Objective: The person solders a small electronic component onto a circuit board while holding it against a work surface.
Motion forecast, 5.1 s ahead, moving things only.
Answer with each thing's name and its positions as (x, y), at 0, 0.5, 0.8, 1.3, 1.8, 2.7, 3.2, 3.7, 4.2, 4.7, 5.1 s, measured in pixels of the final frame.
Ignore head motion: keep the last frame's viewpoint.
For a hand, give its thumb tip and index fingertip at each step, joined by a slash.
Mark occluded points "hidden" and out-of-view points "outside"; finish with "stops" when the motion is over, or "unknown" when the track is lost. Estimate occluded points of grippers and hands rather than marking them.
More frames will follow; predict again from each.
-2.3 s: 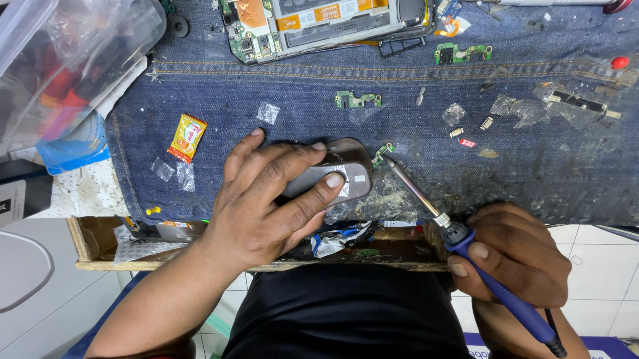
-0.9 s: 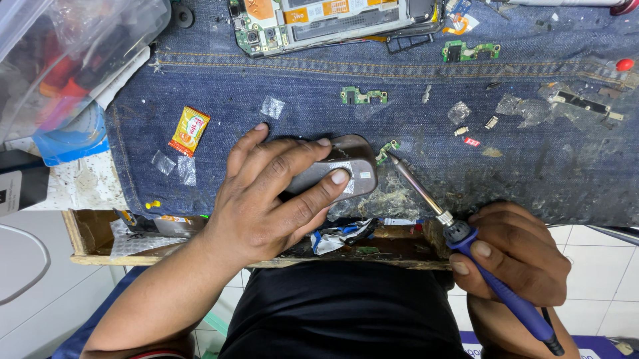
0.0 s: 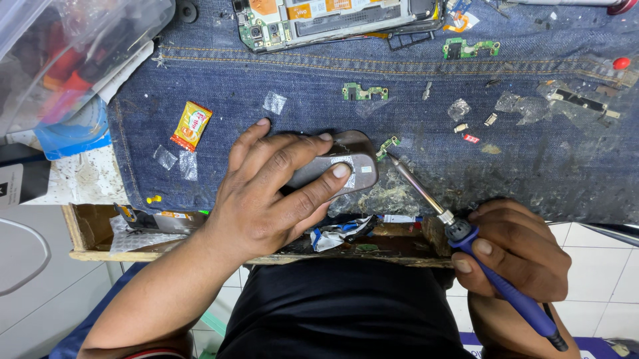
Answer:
blue-handled soldering iron: (463, 237) (462, 235) (484, 241) (585, 251) outside outside hidden hidden hidden hidden hidden
left hand: (335, 209)/(347, 174) (336, 209)/(347, 176) (335, 208)/(348, 174) (324, 230)/(336, 197) (346, 224)/(354, 181) (311, 217)/(312, 187) (288, 128)/(281, 105) (303, 96)/(298, 67) (313, 89)/(307, 68) (307, 87)/(301, 68) (296, 93)/(290, 73)
right hand: (459, 259)/(481, 242) (455, 256)/(484, 243) (482, 267)/(504, 242) (593, 291)/(631, 263) outside outside unknown

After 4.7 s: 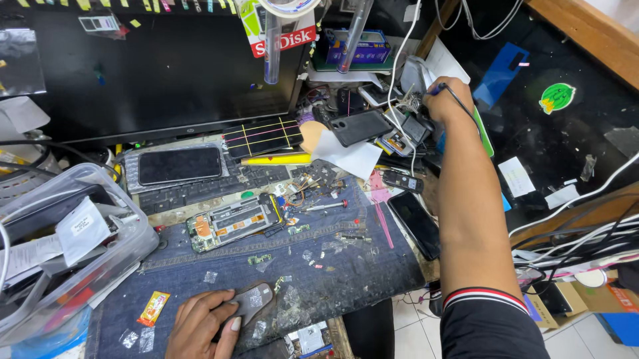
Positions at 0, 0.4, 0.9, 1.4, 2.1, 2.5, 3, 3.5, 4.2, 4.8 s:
blue-handled soldering iron: (435, 91) (437, 91) (440, 153) (410, 147) (415, 153) (415, 158) (414, 159) (414, 178) (345, 324) (356, 357)
small coil of solder wire: hidden hidden hidden hidden outside outside outside (360, 83) outside outside
left hand: (237, 319)/(233, 310) (231, 323)/(227, 313) (206, 322)/(202, 313) outside outside outside outside unknown
right hand: (428, 96)/(434, 91) (432, 91)/(441, 92) (448, 161)/(454, 158) (409, 163)/(418, 153) (411, 168)/(422, 158) (411, 171)/(422, 163) (413, 172)/(421, 164) (414, 194)/(423, 183) outside/(351, 352) outside

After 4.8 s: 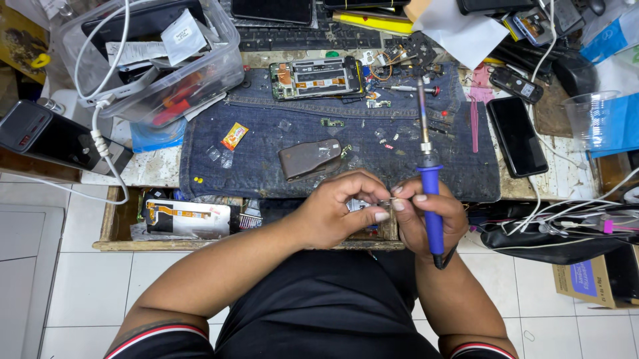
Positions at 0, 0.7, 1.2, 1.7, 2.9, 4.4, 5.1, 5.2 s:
blue-handled soldering iron: (429, 172) (426, 191) (439, 185) (439, 183) (439, 180) (432, 177) stops
small coil of solder wire: (387, 202) (386, 214) (376, 198) (345, 135) (354, 141) (354, 127) stops
left hand: (384, 216)/(386, 198) (379, 221)/(387, 213) (358, 200)/(368, 191) (335, 140)/(345, 130) (344, 143)/(350, 142) (339, 149)/(341, 147) (344, 148)/(343, 149) (344, 148)/(343, 149)
right hand: (394, 203)/(417, 198) (392, 215)/(412, 215) (451, 226)/(453, 195) (456, 197)/(459, 183) (460, 183)/(468, 172) (449, 183)/(458, 172) stops

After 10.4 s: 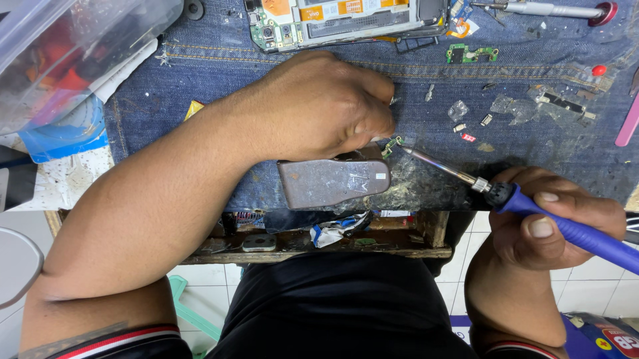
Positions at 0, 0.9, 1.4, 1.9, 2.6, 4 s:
left hand: (377, 138)/(364, 137) (377, 137)/(377, 139) (378, 136)/(376, 139) (377, 135)/(370, 134) (373, 135)/(367, 133) (374, 136)/(374, 133)
right hand: (540, 216)/(558, 202) (538, 218)/(555, 201) (535, 219)/(552, 201) (534, 221)/(553, 205) (532, 219)/(546, 200) (531, 216)/(543, 196)

